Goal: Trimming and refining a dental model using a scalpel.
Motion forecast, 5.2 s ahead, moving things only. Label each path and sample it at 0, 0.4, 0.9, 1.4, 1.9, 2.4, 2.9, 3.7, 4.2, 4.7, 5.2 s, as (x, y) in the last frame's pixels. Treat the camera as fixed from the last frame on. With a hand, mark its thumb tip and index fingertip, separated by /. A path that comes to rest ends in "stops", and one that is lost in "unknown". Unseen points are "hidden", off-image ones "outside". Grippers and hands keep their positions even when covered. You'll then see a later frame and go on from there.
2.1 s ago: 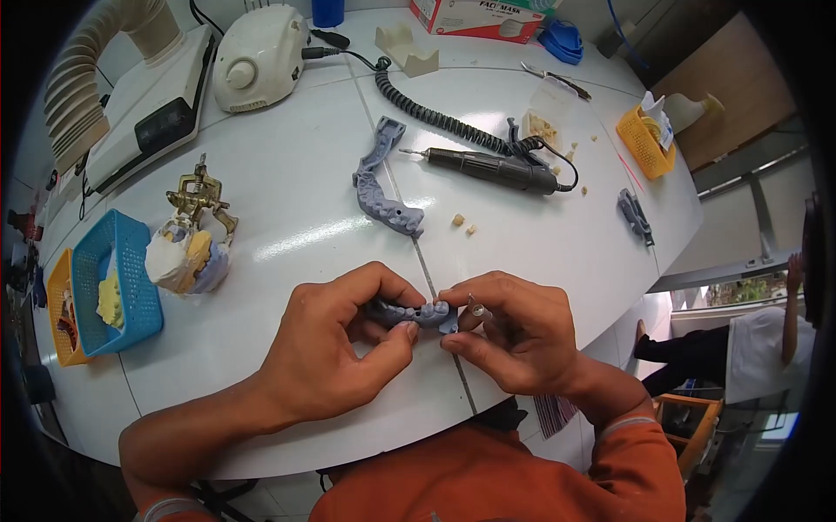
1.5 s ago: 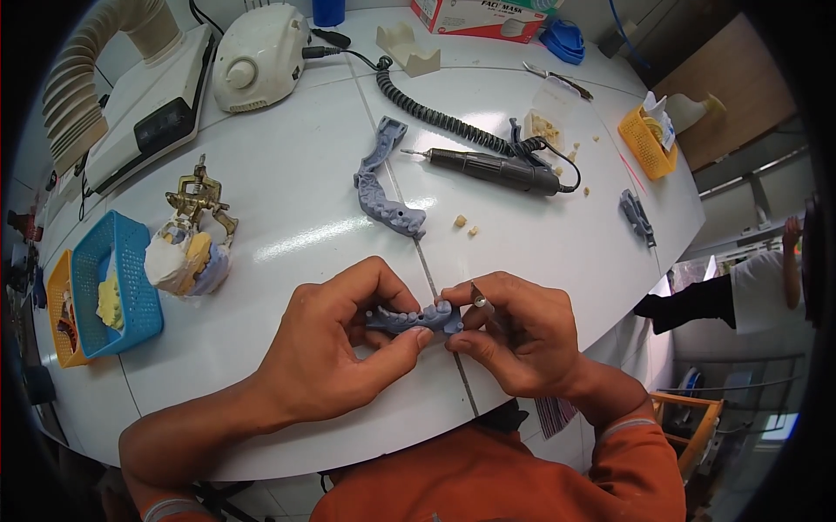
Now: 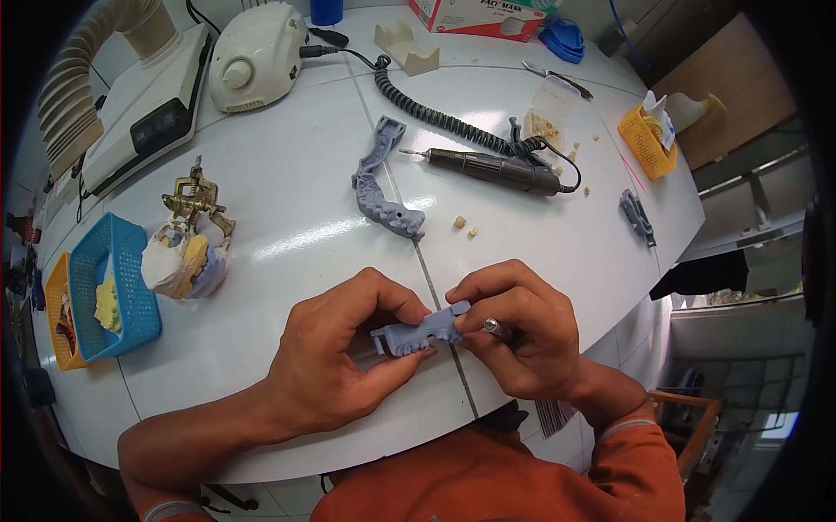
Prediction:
metal scalpel: (495, 328) (490, 319) (487, 314) (505, 270) (502, 199) hidden hidden hidden hidden (560, 196) (560, 196)
slim gray dental model with socket hole: (421, 333) (415, 327) (417, 321) (409, 319) (339, 235) (349, 234) (379, 287) stops
slim gray dental model with flat end: (381, 142) (381, 142) (381, 142) (381, 142) (381, 142) (381, 142) (377, 164) (434, 106) (427, 137) (398, 158) (383, 183)
left hand: (416, 357)/(405, 318) (416, 351)/(410, 314) (423, 345)/(411, 311) (410, 329)/(404, 309) (342, 252)/(337, 226) (344, 257)/(336, 232) (362, 311)/(367, 284) (340, 258)/(342, 233) (346, 233)/(351, 196) (340, 222)/(347, 186) (349, 224)/(345, 162)
right hand: (461, 332)/(460, 321) (456, 343)/(454, 311) (451, 348)/(453, 300) (502, 283)/(476, 258) (507, 205)/(501, 192) (464, 126)/(440, 115) (412, 157)/(376, 155) (451, 130)/(432, 104) (441, 162)/(425, 141) (426, 196)/(414, 159) (419, 210)/(402, 181)

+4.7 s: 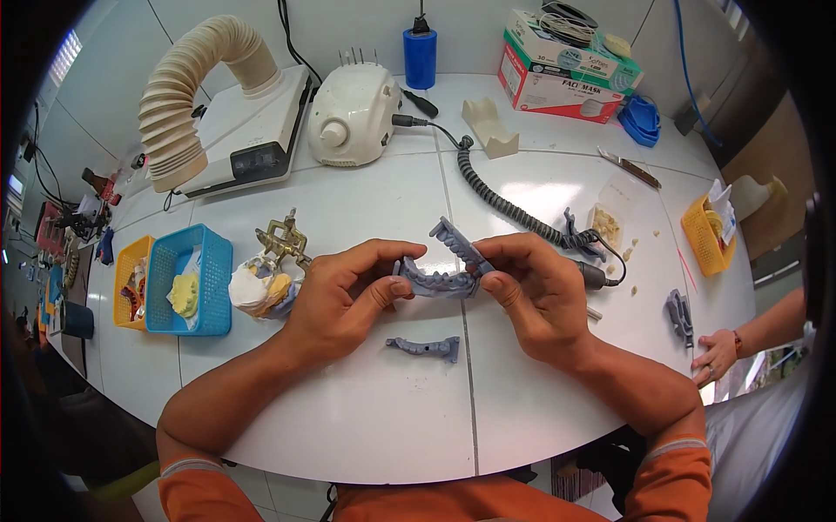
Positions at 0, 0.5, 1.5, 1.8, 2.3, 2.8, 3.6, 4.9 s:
slim gray dental model with flat end: (461, 248) (446, 266) (516, 241) (525, 243) (474, 302) (451, 298) stops
thick gray dental model with socket hole: (438, 283) (439, 297) (445, 296) (443, 288) (422, 258) (419, 257) (421, 256) (437, 264)
gray dental model with end posts: (576, 231) (576, 231) (576, 231) (576, 231) (576, 231) (576, 231) (578, 234) (593, 210)
left hand: (405, 286)/(417, 256) (412, 291)/(419, 236) (412, 295)/(419, 235) (409, 286)/(418, 230) (396, 262)/(402, 229) (386, 262)/(395, 230) (385, 272)/(382, 243) (400, 282)/(402, 245)
right hand: (481, 281)/(478, 246) (474, 291)/(463, 265) (506, 264)/(518, 174) (520, 257)/(533, 180) (479, 315)/(499, 299) (457, 322)/(478, 319) (587, 214)/(553, 208) (614, 175)/(605, 185)

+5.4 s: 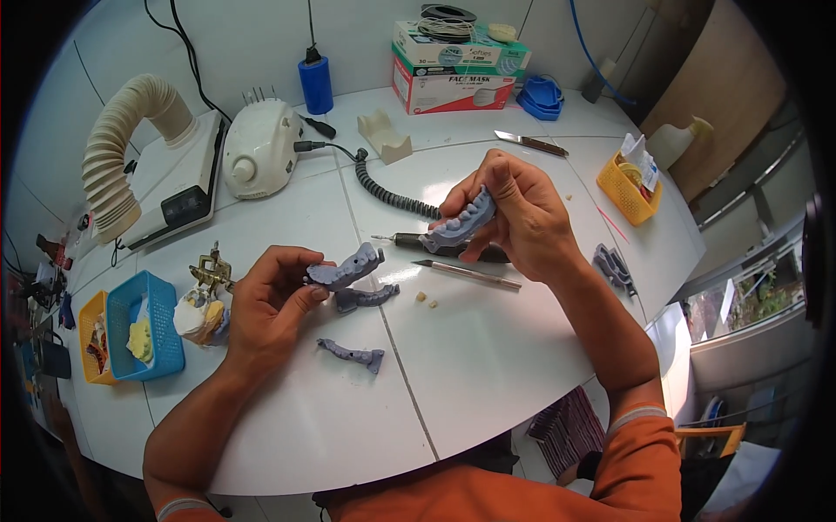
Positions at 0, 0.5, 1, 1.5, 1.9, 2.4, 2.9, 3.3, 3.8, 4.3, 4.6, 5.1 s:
thick gray dental model with socket hole: (346, 269) (356, 288) (369, 320) (374, 328) (374, 330) (376, 326) (376, 326) (376, 325) stops
gray dental model with end posts: (461, 223) (466, 265) (433, 256) (404, 283) (399, 297) (391, 301) (387, 306) (387, 305) (384, 305) (380, 295) stops
left hand: (323, 290)/(317, 259) (323, 289)/(323, 254) (331, 302)/(343, 277) (339, 308)/(350, 284) (345, 314)/(355, 289) (350, 315)/(356, 289) (353, 318)/(352, 277) (354, 319)/(354, 267) (352, 321)/(355, 271) (348, 313)/(350, 273) (348, 311)/(350, 261) (345, 314)/(352, 251)
right hand: (502, 152)/(474, 191) (479, 170)/(459, 233) (432, 294)/(400, 222) (407, 326)/(381, 248) (405, 349)/(378, 256) (405, 357)/(366, 254) (408, 357)/(367, 258) (407, 350)/(366, 268) (403, 363)/(373, 285) (407, 342)/(378, 277) (411, 321)/(383, 270) (414, 322)/(381, 274)

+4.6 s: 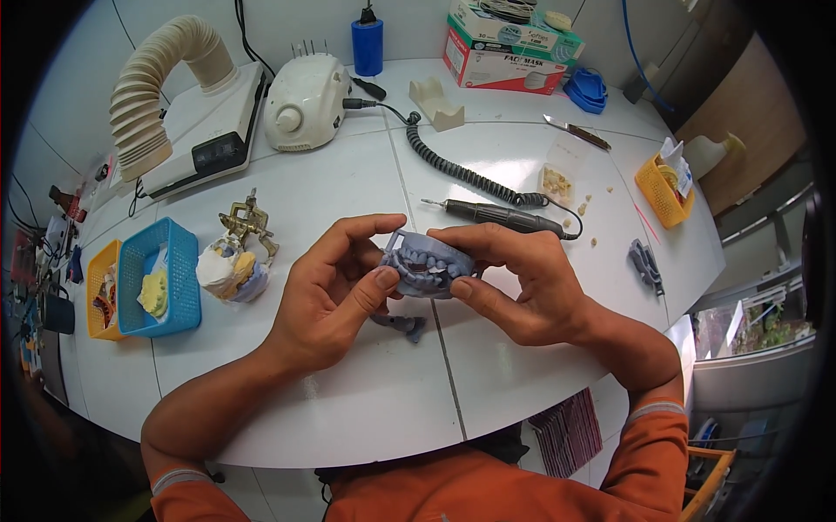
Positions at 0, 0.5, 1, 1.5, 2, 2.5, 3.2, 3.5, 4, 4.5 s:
thick gray dental model with socket hole: (422, 282) (424, 285) (423, 286) (413, 271) (417, 270) (418, 277) (421, 293) (425, 299) (425, 304) (433, 317)
gray dental model with end posts: (432, 253) (431, 258) (431, 258) (418, 242) (420, 243) (421, 252) (422, 266) (425, 271) (426, 275) (431, 290)
left hand: (394, 273)/(398, 222) (391, 276)/(403, 211) (392, 274)/(406, 222) (374, 257)/(383, 212) (381, 266)/(384, 216) (397, 297)/(393, 227) (399, 309)/(401, 249) (403, 316)/(400, 253) (407, 320)/(401, 259) (406, 333)/(406, 269)
right hand: (458, 290)/(436, 233) (459, 292)/(432, 237) (459, 290)/(427, 237) (446, 306)/(434, 221) (449, 296)/(439, 224) (454, 297)/(438, 231) (448, 312)/(435, 243) (446, 313)/(434, 252) (448, 315)/(435, 257) (452, 323)/(436, 269)

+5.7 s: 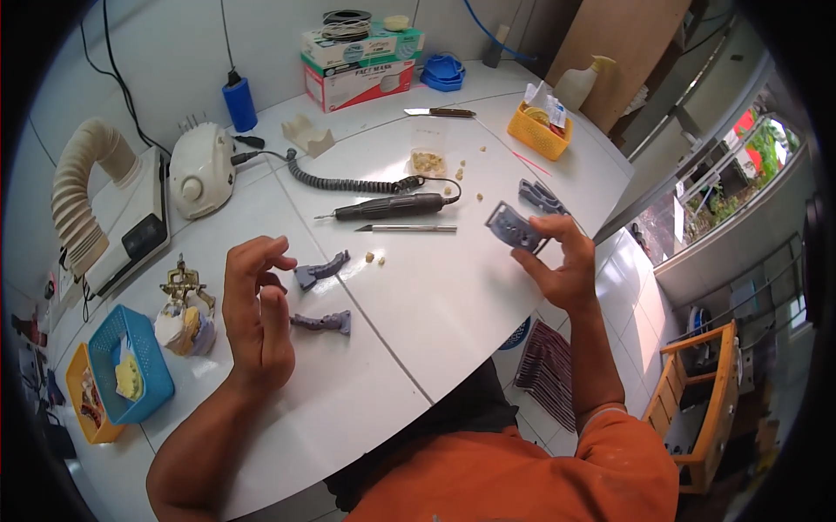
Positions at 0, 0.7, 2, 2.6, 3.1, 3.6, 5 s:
slim gray dental model with socket hole: (320, 322) (320, 322) (396, 305) (389, 167) (321, 232) (318, 259) (319, 268)
slim gray dental model with flat end: (321, 270) (321, 270) (321, 257) (327, 263) (327, 275) (326, 280) (328, 286)
left hand: (273, 287)/(280, 242) (294, 285)/(291, 255) (305, 287)/(295, 262) (308, 279)/(301, 251) (316, 289)/(309, 260) (322, 297)/(310, 261) (326, 310)/(315, 250)
right hand: (513, 255)/(528, 226) (512, 258)/(519, 234) (414, 315)/(411, 287) (387, 181)/(385, 115) (353, 242)/(333, 210) (353, 264)/(331, 248) (354, 269)/(328, 256)

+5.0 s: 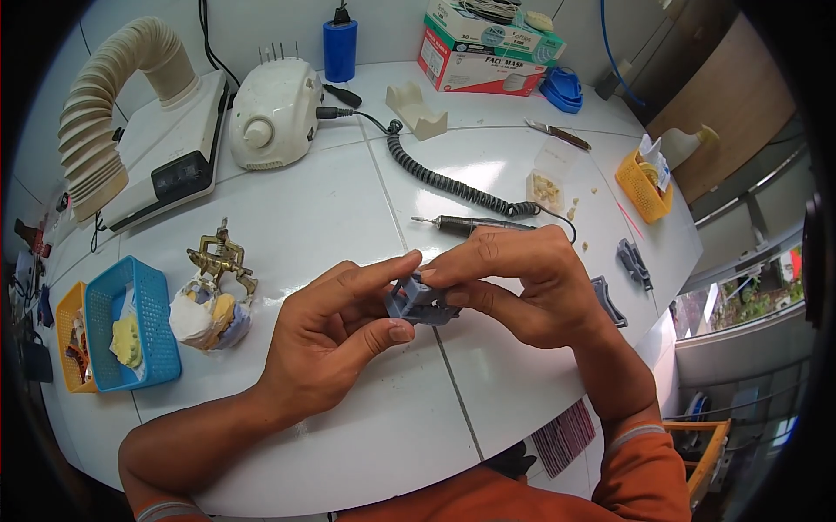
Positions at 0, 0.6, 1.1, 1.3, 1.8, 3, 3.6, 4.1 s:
slim gray dental model with socket hole: (422, 292) (427, 284) (412, 261) (413, 263) (414, 266) (433, 284) (432, 299) (431, 299)
slim gray dental model with flat end: (421, 312) (423, 311) (410, 293) (412, 294) (412, 296) (430, 311) (431, 325) (427, 325)
left hand: (406, 335)/(410, 258) (392, 313)/(398, 251) (369, 287)/(371, 230) (372, 288)/(369, 228) (375, 293)/(371, 232) (402, 338)/(394, 258) (395, 336)/(409, 280) (388, 335)/(409, 279)
right hand: (453, 295)/(432, 275) (455, 291)/(437, 266) (444, 321)/(432, 244) (448, 309)/(433, 245) (449, 310)/(431, 251) (450, 317)/(435, 266) (449, 325)/(432, 278) (443, 328)/(429, 279)

